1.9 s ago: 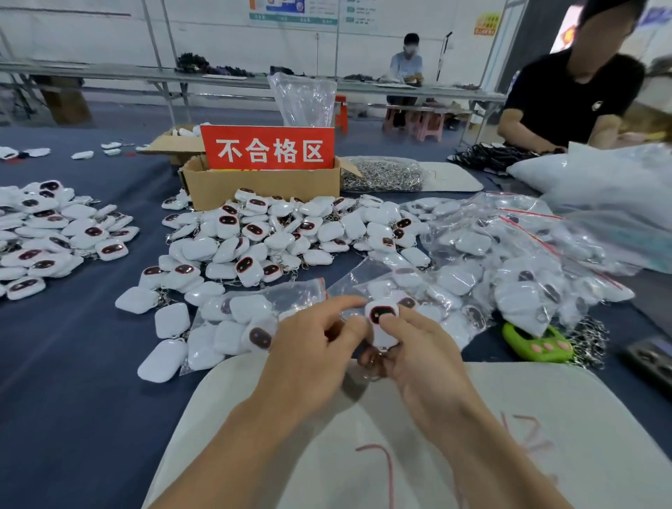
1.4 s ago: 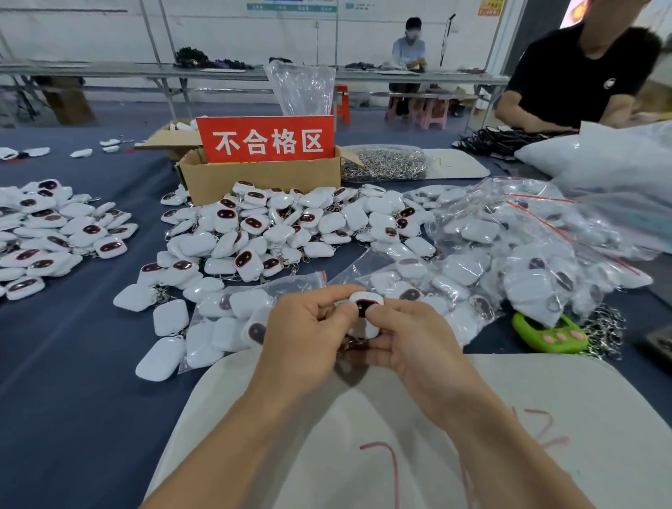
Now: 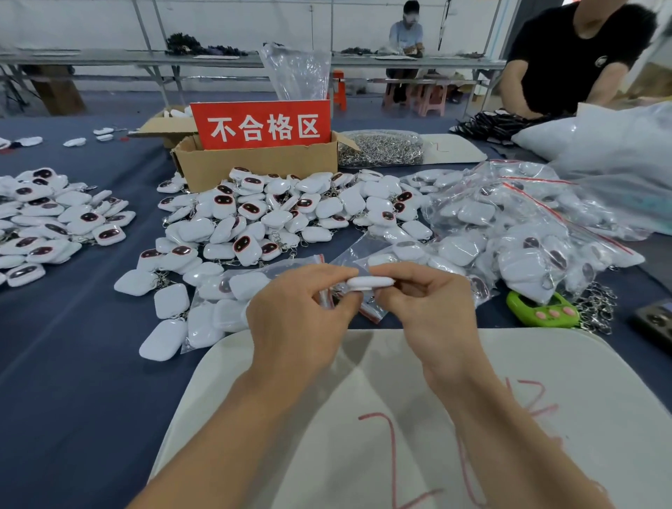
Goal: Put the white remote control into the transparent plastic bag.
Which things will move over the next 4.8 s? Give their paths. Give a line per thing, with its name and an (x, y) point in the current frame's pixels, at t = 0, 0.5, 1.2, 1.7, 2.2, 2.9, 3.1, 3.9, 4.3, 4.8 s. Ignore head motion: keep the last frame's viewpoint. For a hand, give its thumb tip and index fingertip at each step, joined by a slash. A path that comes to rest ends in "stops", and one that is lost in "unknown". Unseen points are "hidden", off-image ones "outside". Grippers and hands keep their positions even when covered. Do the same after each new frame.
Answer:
white remote control with keychain: (370, 282) (363, 276) (356, 285) (378, 266) hidden hidden hidden hidden hidden hidden
clear red-striped zip bag of remotes: (242, 302) (242, 302) (242, 302) (253, 299) (243, 300) (275, 272) (291, 247) (288, 269) (260, 284) (226, 279)
left hand: (360, 286)/(360, 267) (355, 280)/(360, 268) (336, 255)/(340, 293) (339, 286)/(321, 264) (315, 273)/(315, 221) (279, 253)/(285, 202) (273, 249)/(273, 197) (334, 269)/(358, 240) (338, 282)/(332, 255) (315, 275)/(302, 281)
right hand: (380, 294)/(369, 271) (379, 291)/(367, 260) (362, 280)/(365, 321) (389, 271)/(377, 303) (330, 297)/(327, 310) (311, 281)/(317, 310) (320, 250)/(321, 269) (335, 268)/(317, 283) (324, 277)/(315, 280) (368, 221)/(356, 203)

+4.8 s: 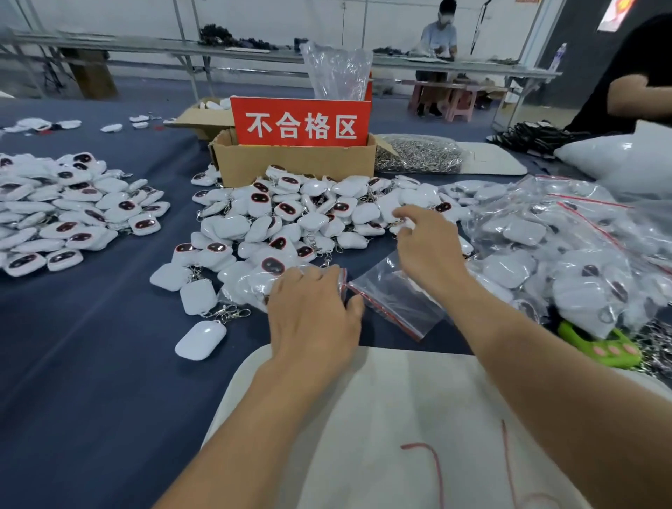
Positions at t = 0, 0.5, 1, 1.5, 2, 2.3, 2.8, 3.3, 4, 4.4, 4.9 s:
white remote control with keychain: hidden hidden (407, 300) (403, 303) (392, 308) (395, 305) (400, 303) (411, 295) (396, 290) (413, 282) (367, 292)
clear red-striped zip bag of remotes: (268, 285) (265, 284) (291, 291) (291, 291) (291, 291) (291, 291) (291, 291) (291, 291) (291, 291) (291, 291) (285, 277)
left hand: (354, 286)/(341, 291) (352, 284)/(344, 273) (404, 310)/(419, 277) (394, 293)/(412, 272) (389, 291)/(407, 287) (388, 294)/(403, 289) (405, 292)/(415, 282) (395, 302)/(400, 280) (372, 264)/(388, 288) (285, 246)/(297, 232) (346, 296)/(335, 305)
right hand: (409, 232)/(396, 212) (438, 248)/(414, 217) (408, 290)/(409, 297) (402, 298)/(395, 302) (396, 321)/(384, 307) (388, 326)/(386, 307) (389, 319)/(389, 299) (414, 302)/(420, 289) (390, 294)/(391, 311) (419, 276)/(428, 319) (379, 297)/(388, 322)

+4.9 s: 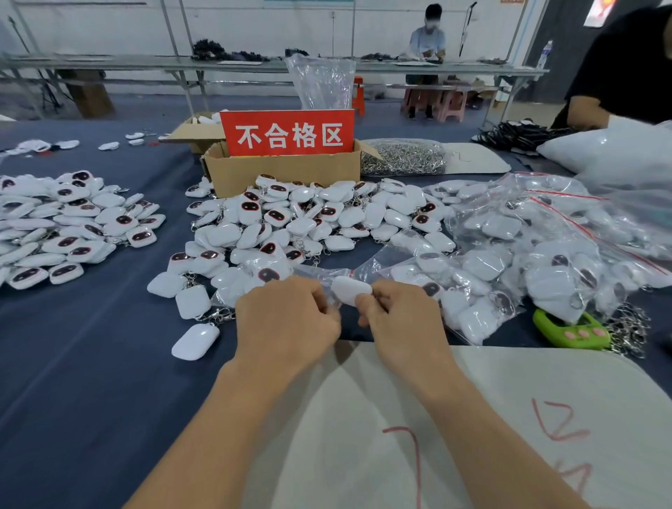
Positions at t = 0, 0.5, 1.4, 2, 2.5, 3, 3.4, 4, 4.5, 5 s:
clear red-striped zip bag of remotes: (271, 278) (278, 287) (319, 304) (321, 305) (338, 303) (337, 305) (293, 293) (353, 296) (392, 324) (386, 337)
left hand: (331, 295)/(321, 304) (352, 290)/(349, 301) (246, 292)/(262, 252) (290, 325)/(281, 255) (311, 313)/(329, 265) (313, 306)/(318, 256) (351, 304)/(339, 306) (331, 248)/(331, 253) (369, 283)/(382, 251) (336, 287)/(338, 270)
right hand: (363, 294)/(372, 317) (357, 315)/(355, 324) (379, 311)/(372, 318) (380, 309)/(376, 322) (374, 310)/(369, 318) (370, 311)/(370, 318) (377, 311)/(350, 300) (368, 221)/(358, 232) (468, 301)/(454, 273) (447, 301)/(449, 301)

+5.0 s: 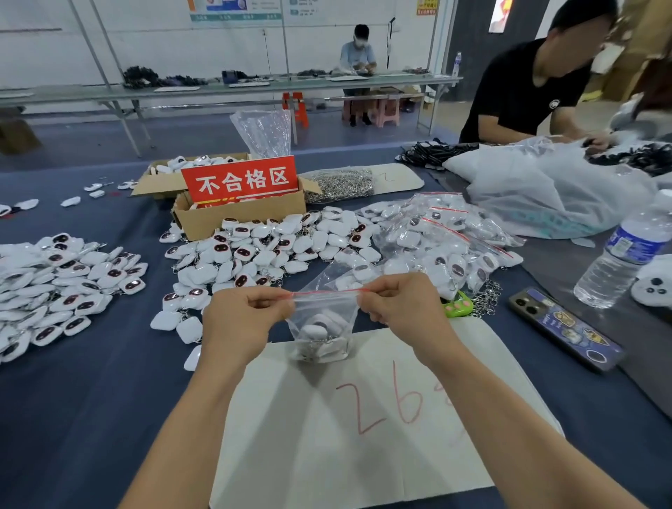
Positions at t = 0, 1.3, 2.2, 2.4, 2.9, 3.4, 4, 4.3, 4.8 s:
clear red-striped zip bag of remotes: (323, 325) (329, 334) (329, 326) (328, 326) (394, 246) (426, 229) stops
clear zip bag: (326, 280) (326, 280) (326, 280) (326, 280) (326, 280) (329, 288) (284, 263) (289, 279) (290, 274)
clear zip bag filled with remotes: (378, 289) (378, 289) (378, 289) (378, 289) (378, 289) (366, 280) (377, 292) stops
left hand: (294, 302)/(293, 292) (321, 315)/(322, 309) (297, 309)/(300, 306) (292, 303)/(299, 310) (285, 314)/(290, 299) (329, 299)/(289, 276) (245, 270)/(249, 263) (304, 312)/(312, 300) (303, 303)/(309, 298)
right hand: (359, 299)/(358, 300) (335, 310)/(335, 313) (351, 293)/(345, 301) (331, 355)/(319, 326) (394, 241)/(402, 247) (378, 303)/(365, 286) (307, 309)/(298, 293) (311, 310)/(300, 313) (303, 298)/(309, 304)

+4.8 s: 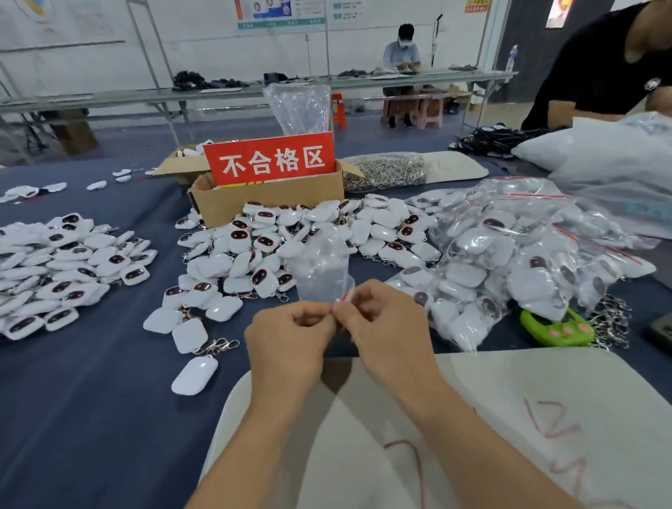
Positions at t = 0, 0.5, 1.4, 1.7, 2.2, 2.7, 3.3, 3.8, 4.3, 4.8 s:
white remote control with keychain: hidden hidden hidden hidden (366, 247) (341, 282) (351, 317) (357, 325) (351, 325) (354, 316)
clear zip bag: (321, 268) (347, 309) (236, 306) (193, 375) stops
left hand: (338, 310)/(348, 304) (334, 315)/(340, 292) (328, 346)/(362, 293) (277, 353)/(289, 308) (324, 331)/(335, 318) (322, 319)/(332, 311) (351, 321)/(350, 298) (361, 333)/(362, 308) (346, 319)/(360, 299) (345, 314)/(359, 302)
right hand: (338, 304)/(347, 313) (380, 293)/(372, 301) (325, 322)/(319, 322) (363, 279)/(346, 279) (378, 266)/(376, 256) (350, 290)/(325, 264) (362, 320)/(356, 318) (364, 324)/(366, 324) (359, 322)/(360, 323) (356, 329)/(354, 317)

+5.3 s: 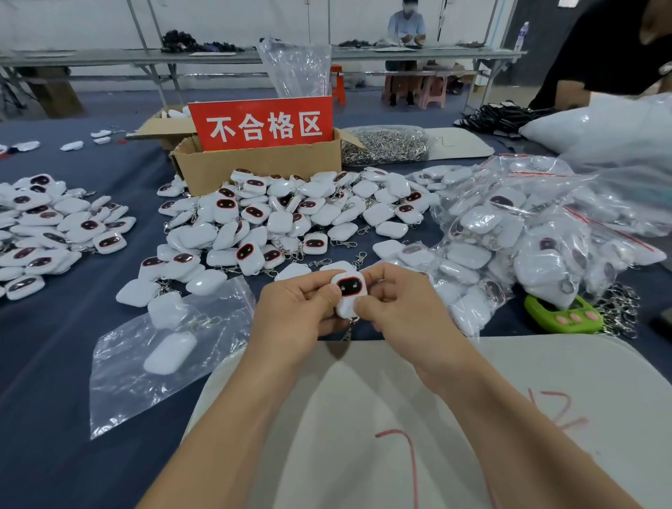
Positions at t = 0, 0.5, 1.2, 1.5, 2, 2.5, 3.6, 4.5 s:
white remote control with keychain: (350, 293) (360, 288) (352, 276) (355, 277) (351, 282) (329, 274) hidden hidden
white remote control with keychain: (338, 267) (338, 267) (338, 267) (338, 267) (338, 267) hidden (356, 267) (355, 285)
clear zip bag: (168, 352) (168, 352) (168, 352) (168, 352) (250, 292) (296, 275) (274, 281) (274, 281)
left hand: (338, 288)/(352, 273) (345, 294)/(351, 278) (334, 269)/(345, 272) (289, 267)/(289, 248) (321, 304)/(322, 226) (306, 283)/(300, 210) (337, 261)/(348, 245) (340, 270)/(348, 260)
right hand: (346, 306)/(350, 291) (369, 292)/(354, 281) (365, 272)/(355, 266) (368, 275)/(358, 274) (362, 276)/(357, 275) (348, 275)/(335, 262) (365, 257)/(349, 255) (362, 279)/(340, 277)

